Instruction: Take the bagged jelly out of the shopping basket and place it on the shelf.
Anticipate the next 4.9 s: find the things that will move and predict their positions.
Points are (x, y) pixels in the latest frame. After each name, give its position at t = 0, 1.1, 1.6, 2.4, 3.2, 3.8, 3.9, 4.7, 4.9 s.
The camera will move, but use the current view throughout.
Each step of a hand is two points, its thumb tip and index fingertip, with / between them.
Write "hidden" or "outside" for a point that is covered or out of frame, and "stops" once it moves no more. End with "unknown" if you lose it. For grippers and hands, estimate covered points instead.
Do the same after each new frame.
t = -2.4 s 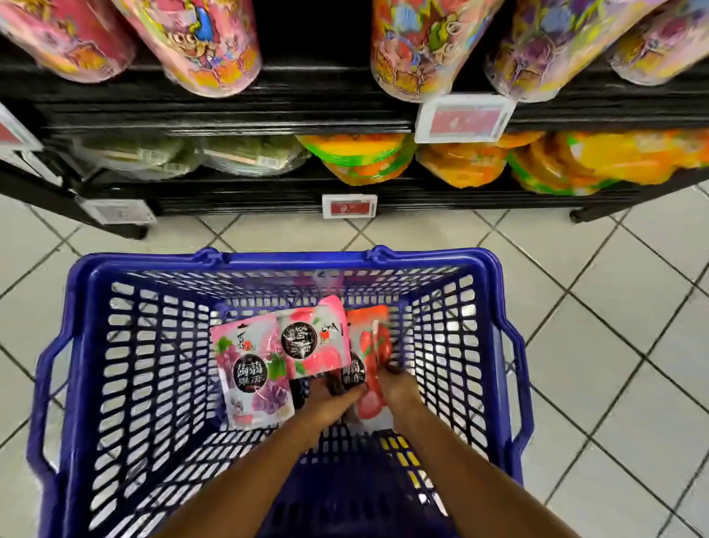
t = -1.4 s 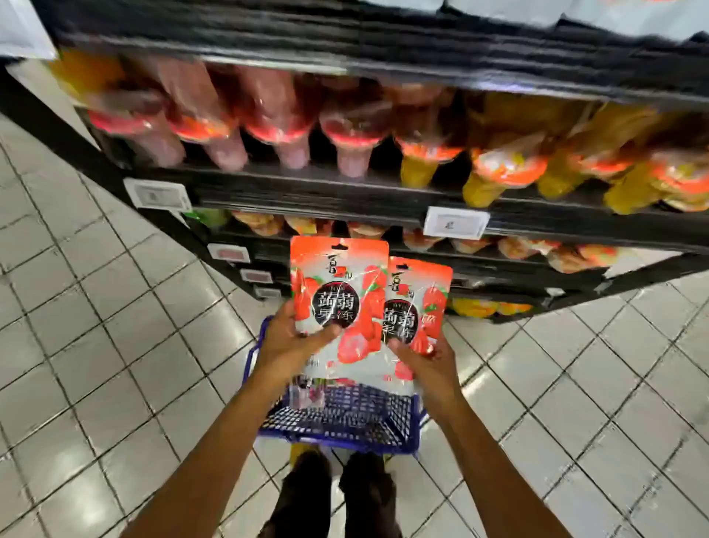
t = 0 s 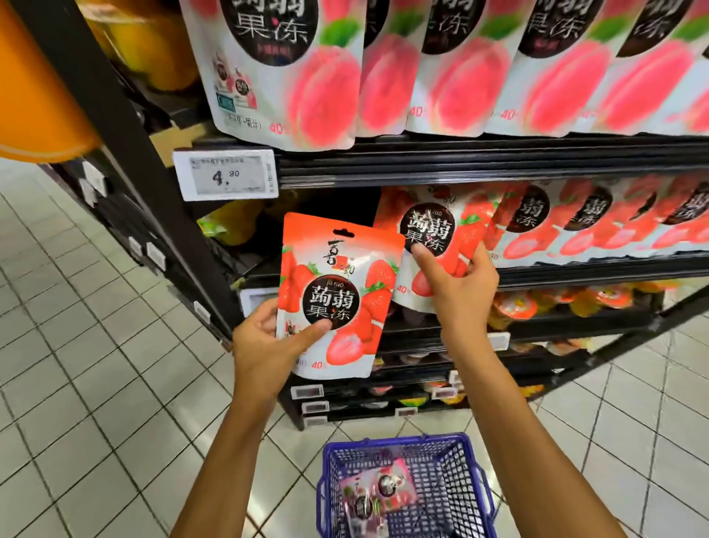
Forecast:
red strawberry jelly pouch: (336, 297) (336, 292) (348, 281) (360, 234) (352, 226) stops
red strawberry jelly pouch: (434, 242) (397, 226) (416, 222) stops
left hand: (329, 325)/(309, 297) (337, 318)/(317, 291) (347, 305)/(327, 278) (353, 279)/(337, 236) (366, 292)/(353, 242) (370, 377)/(379, 357) (370, 408)/(379, 393) (366, 519)/(369, 517) (367, 513)/(360, 521)
right hand: (416, 244)/(437, 247) (406, 261)/(437, 228) (430, 250)/(457, 234) (375, 236)/(372, 224) (390, 259)/(396, 243) (419, 370)/(417, 361) (425, 403)/(422, 398) (412, 504)/(412, 496) (393, 501)/(397, 501)

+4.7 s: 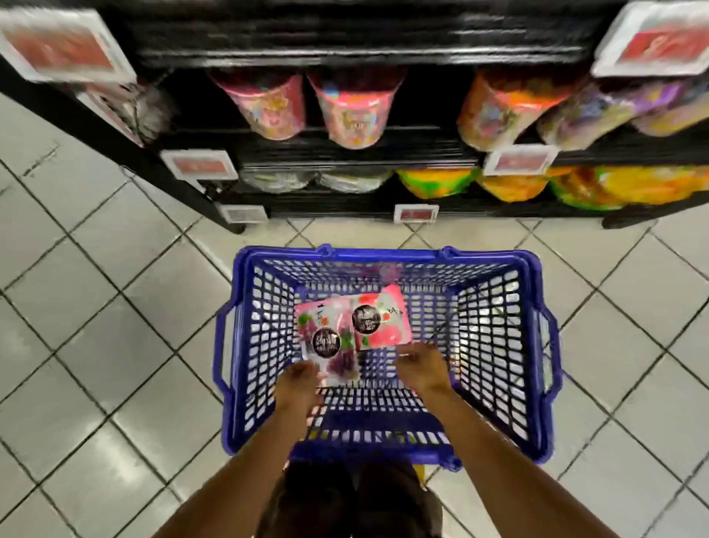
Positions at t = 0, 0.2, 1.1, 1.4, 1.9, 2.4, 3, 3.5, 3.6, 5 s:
purple grape jelly pouch: (327, 342) (326, 342) (359, 336) hidden hidden hidden hidden hidden hidden hidden
pink peach jelly pouch: (377, 318) (377, 318) (479, 335) hidden hidden hidden hidden hidden hidden hidden
left hand: (316, 369)/(320, 369) (328, 353)/(318, 360) (338, 373)/(329, 326) unknown
right hand: (398, 357)/(400, 347) (371, 344)/(376, 345) (490, 336)/(453, 328) unknown

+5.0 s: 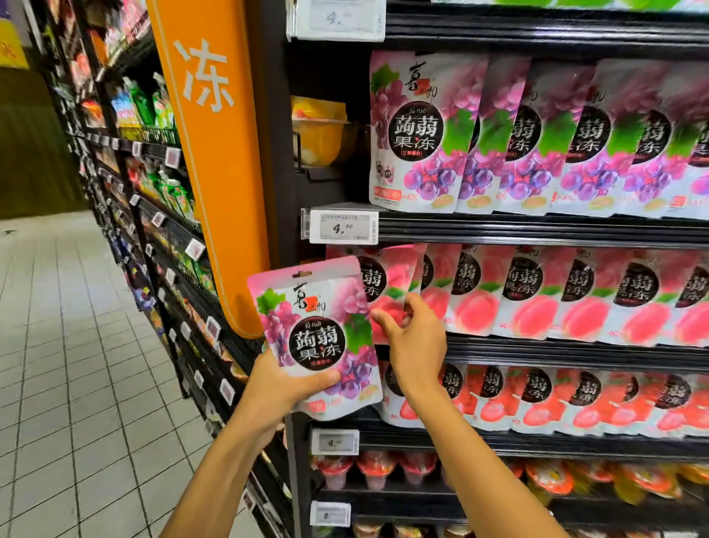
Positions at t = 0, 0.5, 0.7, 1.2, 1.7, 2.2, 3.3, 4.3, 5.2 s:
purple grape jelly pouch: (317, 338) (350, 336) (361, 313) (408, 175) (375, 132) (368, 128) hidden hidden hidden
pink peach jelly pouch: (692, 302) (692, 302) (692, 302) (692, 302) (692, 302) (692, 302) (692, 302) outside outside
left hand: (338, 383)/(325, 345) (366, 377)/(352, 336) (381, 351)/(360, 305) (376, 216)/(359, 179) (382, 214)/(357, 162) (384, 218)/(360, 168) (557, 340)/(572, 328) (701, 340)/outside outside
right hand: (376, 305)/(395, 315) (413, 297)/(409, 307) (385, 318)/(385, 323) (423, 178)/(436, 215) (382, 139)/(406, 171) (396, 173)/(412, 152) (622, 310)/(609, 310) outside outside

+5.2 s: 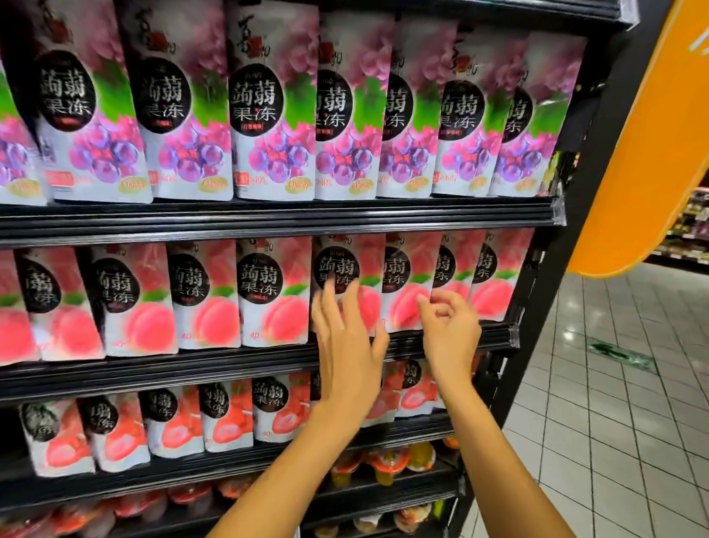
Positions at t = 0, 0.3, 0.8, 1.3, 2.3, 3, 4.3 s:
pink peach jelly pouch: (133, 297) (133, 297) (133, 297) (133, 297) (133, 297) (133, 297) (198, 294)
pink peach jelly pouch: (205, 294) (205, 294) (205, 294) (205, 294) (211, 294) (264, 290) (291, 287)
pink peach jelly pouch: (275, 291) (275, 291) (275, 291) (282, 288) (326, 287) stops
pink peach jelly pouch: (349, 282) (358, 281) (371, 283) (380, 285) stops
left hand: (377, 321)/(357, 282) (396, 324)/(377, 285) (378, 332)/(370, 299) (287, 347)/(286, 304) (210, 359)/(202, 321) (221, 365)/(220, 325) (111, 371)/(107, 327)
right hand: (424, 293)/(427, 293) (432, 295)/(430, 295) (439, 295)/(449, 287) (312, 301)/(312, 308) (240, 308)/(237, 312) (299, 303)/(308, 299) (210, 310)/(204, 301)

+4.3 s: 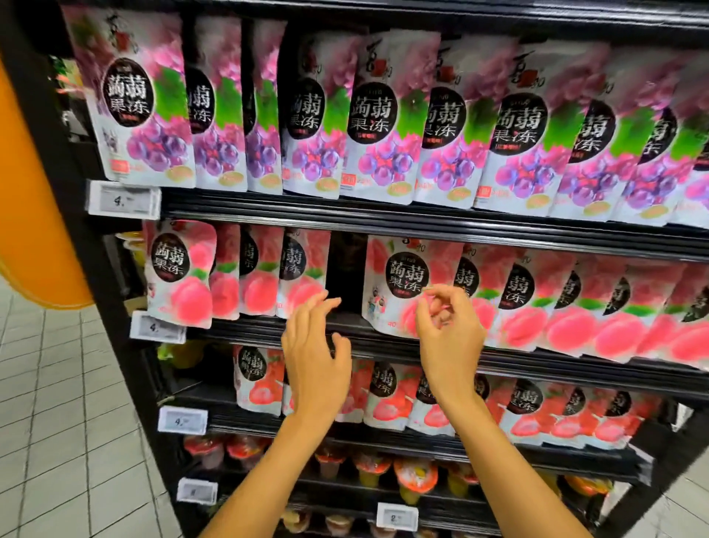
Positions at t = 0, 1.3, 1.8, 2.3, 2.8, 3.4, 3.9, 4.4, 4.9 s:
pink peach jelly pouch: (179, 273) (179, 273) (179, 273) (179, 273) (183, 264) (198, 266) (222, 268) (234, 263) (241, 269)
pink peach jelly pouch: (226, 272) (226, 272) (226, 272) (226, 272) (229, 262) (276, 273) (282, 272) (274, 267) (286, 260)
pink peach jelly pouch: (260, 270) (257, 264) (304, 272) (313, 274) (303, 270) stops
pink peach jelly pouch: (304, 272) (356, 280) (359, 279) (367, 278) (363, 282) stops
left hand: (334, 336)/(337, 300) (273, 306)/(269, 311) (327, 313)/(324, 320) (313, 309)/(307, 319) (209, 292)/(181, 304) (217, 300)/(203, 312) (248, 290)/(238, 303) (234, 284)/(231, 301) (216, 286)/(199, 260)
right hand: (420, 300)/(422, 292) (369, 306)/(382, 293) (376, 303)/(376, 292) (367, 314)/(363, 308) (227, 279)/(235, 276) (293, 289)/(298, 289) (293, 292)/(297, 284) (265, 288)/(263, 279) (256, 283)/(245, 295)

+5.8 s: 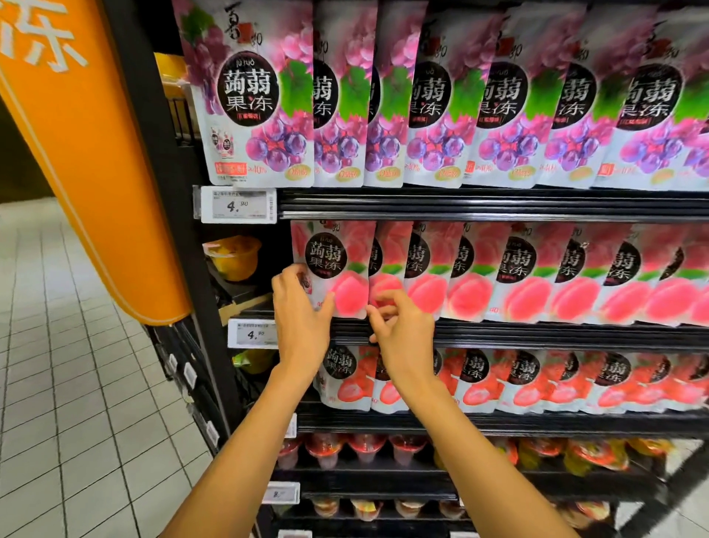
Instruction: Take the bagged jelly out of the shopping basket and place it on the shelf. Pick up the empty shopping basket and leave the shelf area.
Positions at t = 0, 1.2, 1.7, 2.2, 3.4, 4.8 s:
left hand: (333, 291)/(306, 267) (357, 291)/(303, 257) (346, 292)/(307, 259) (339, 295)/(306, 259) outside outside
right hand: (369, 305)/(372, 297) (399, 295)/(399, 297) (397, 294)/(397, 297) (398, 300)/(399, 295) outside outside

